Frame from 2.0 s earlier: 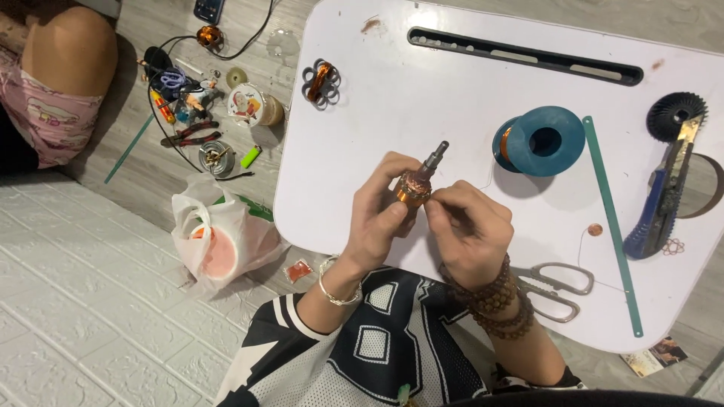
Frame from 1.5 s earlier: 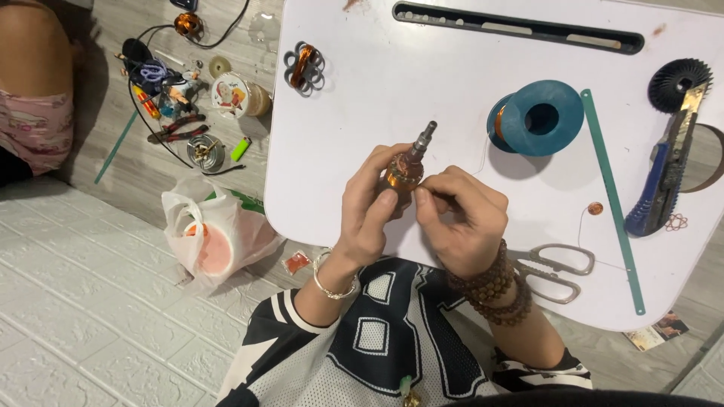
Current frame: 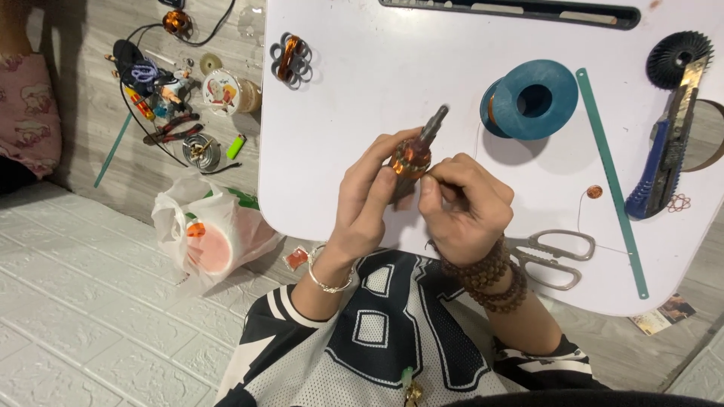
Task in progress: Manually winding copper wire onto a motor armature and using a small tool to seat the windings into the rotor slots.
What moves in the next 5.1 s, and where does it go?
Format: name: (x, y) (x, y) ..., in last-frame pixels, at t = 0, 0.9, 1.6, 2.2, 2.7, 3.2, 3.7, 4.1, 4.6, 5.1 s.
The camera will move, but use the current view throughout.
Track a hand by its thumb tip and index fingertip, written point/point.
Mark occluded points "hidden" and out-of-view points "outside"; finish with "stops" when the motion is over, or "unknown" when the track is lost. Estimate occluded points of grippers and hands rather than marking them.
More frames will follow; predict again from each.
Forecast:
left hand: (391, 169)/(419, 133) (405, 181)/(425, 143) (391, 163)/(421, 130) (396, 174)/(418, 134) (405, 178)/(420, 133) (398, 161)/(420, 125) (414, 170)/(422, 129) (405, 164)/(418, 129) (401, 168)/(414, 132) (390, 157)/(419, 125)

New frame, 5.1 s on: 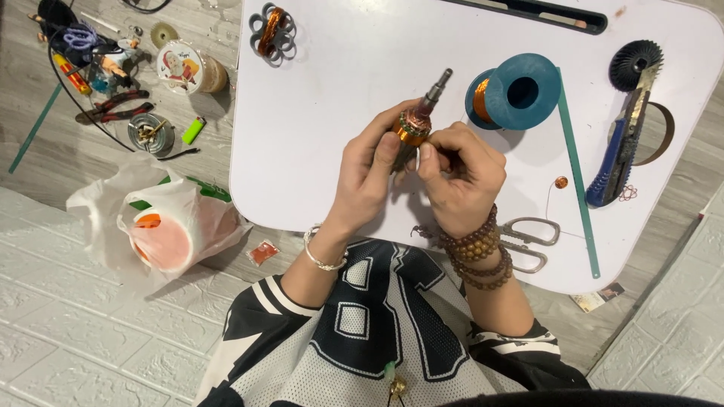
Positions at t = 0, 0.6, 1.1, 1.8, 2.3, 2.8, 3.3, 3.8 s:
copper-wound motor armature: (414, 124) (411, 131) (415, 134) (420, 131) (418, 132) (407, 132) (402, 140) (384, 142)
left hand: (393, 131)/(419, 102) (406, 155)/(418, 112) (403, 151)/(426, 116) (407, 147)/(428, 112) (406, 149)/(421, 112) (401, 153)/(416, 111) (403, 162)/(415, 120) (398, 147)/(411, 142)
right hand: (422, 140)/(422, 153) (420, 145)/(420, 157) (427, 143)/(427, 155) (433, 146)/(432, 157) (433, 143)/(431, 153) (416, 148)/(417, 160) (418, 147)/(416, 159) (407, 147)/(408, 150)

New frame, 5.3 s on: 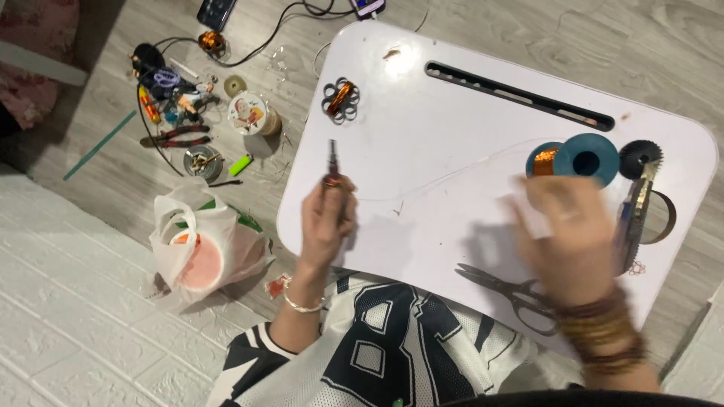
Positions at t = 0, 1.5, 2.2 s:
copper-wound motor armature: (333, 187) (438, 188) (438, 195)
left hand: (339, 190)/(356, 188) (428, 201)/(440, 167) (430, 208)/(445, 178)
right hand: (511, 195)/(520, 180) (449, 195)/(450, 201) (454, 200)/(453, 208)

